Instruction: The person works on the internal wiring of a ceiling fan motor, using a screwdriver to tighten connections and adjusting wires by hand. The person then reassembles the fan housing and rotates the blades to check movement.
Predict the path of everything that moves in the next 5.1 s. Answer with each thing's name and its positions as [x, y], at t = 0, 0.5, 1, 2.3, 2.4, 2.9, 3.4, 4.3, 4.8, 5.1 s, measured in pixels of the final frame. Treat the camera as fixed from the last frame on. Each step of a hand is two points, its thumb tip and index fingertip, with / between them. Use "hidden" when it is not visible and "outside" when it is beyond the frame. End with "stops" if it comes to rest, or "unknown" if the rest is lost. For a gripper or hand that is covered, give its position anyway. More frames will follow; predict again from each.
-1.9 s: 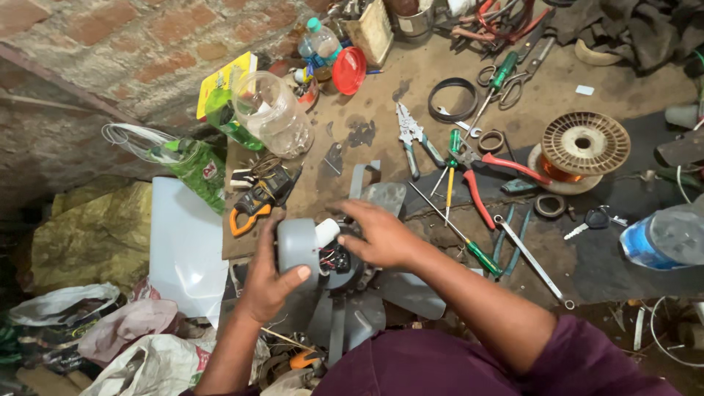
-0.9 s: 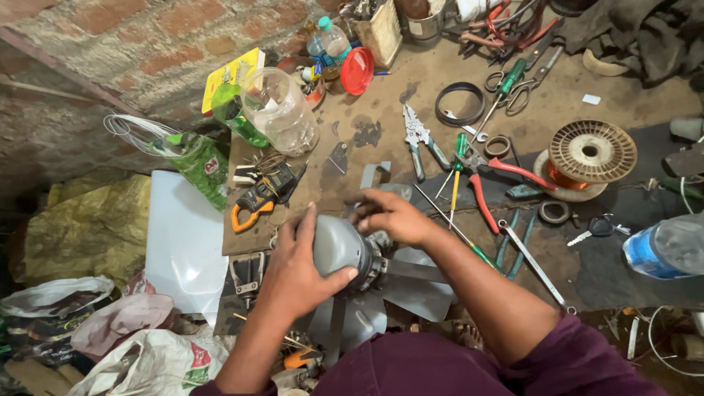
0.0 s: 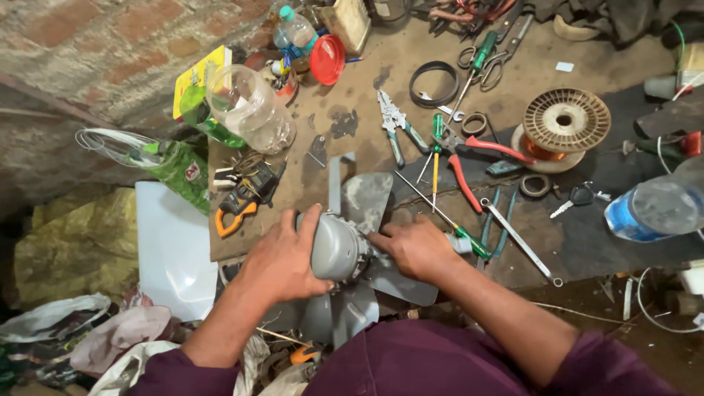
grey dome motor cover: [332, 249] [328, 249] [331, 252] [326, 249] [326, 252] [327, 268] [332, 256] [333, 250] [334, 253] [329, 257]
grey fan motor with blades and brackets: [363, 253] [363, 255] [365, 254] [365, 261] [365, 268] [355, 284] [363, 269] [364, 263] [364, 263] [365, 253]
left hand: [326, 288]/[314, 203] [327, 288]/[318, 208] [326, 292]/[320, 210] [337, 281]/[292, 202] [328, 285]/[291, 206] [319, 290]/[338, 214] [309, 288]/[341, 215] [306, 282]/[345, 213] [308, 291]/[336, 218] [311, 300]/[321, 221]
right hand: [394, 252]/[373, 236] [388, 245]/[364, 229] [388, 245]/[363, 227] [400, 279]/[400, 249] [400, 314]/[402, 277] [403, 299]/[395, 274] [385, 280]/[387, 253] [378, 278]/[390, 255] [378, 295]/[386, 272] [386, 281]/[389, 259]

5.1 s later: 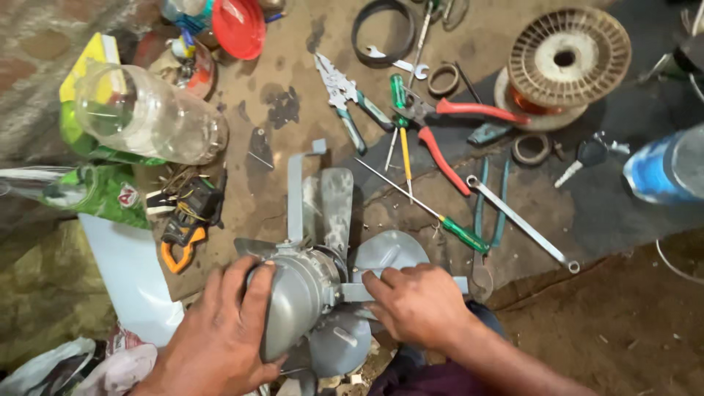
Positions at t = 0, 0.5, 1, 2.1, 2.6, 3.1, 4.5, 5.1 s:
grey dome motor cover: [288, 303] [289, 300] [291, 295] [208, 336] [204, 355] [210, 360] [187, 368] [201, 368]
grey fan motor with blades and brackets: [334, 285] [330, 281] [330, 279] [332, 311] [343, 301] [338, 267] stops
white cylindrical capacitor with wires: hidden hidden hidden [247, 327] [247, 327] [245, 319] [219, 333] [228, 297]
left hand: [278, 361]/[266, 262] [297, 354]/[260, 254] [297, 351]/[260, 248] [243, 374]/[173, 283] [246, 366]/[138, 319] [254, 374]/[143, 323] [133, 339]/[167, 309] [140, 339]/[179, 310]
right hand: [369, 312]/[368, 281] [379, 216]/[376, 210] [386, 210]/[381, 195] [355, 274]/[355, 257] [354, 280]/[347, 262] [302, 320]/[299, 300] [250, 331]/[250, 312] [232, 324]/[235, 280]

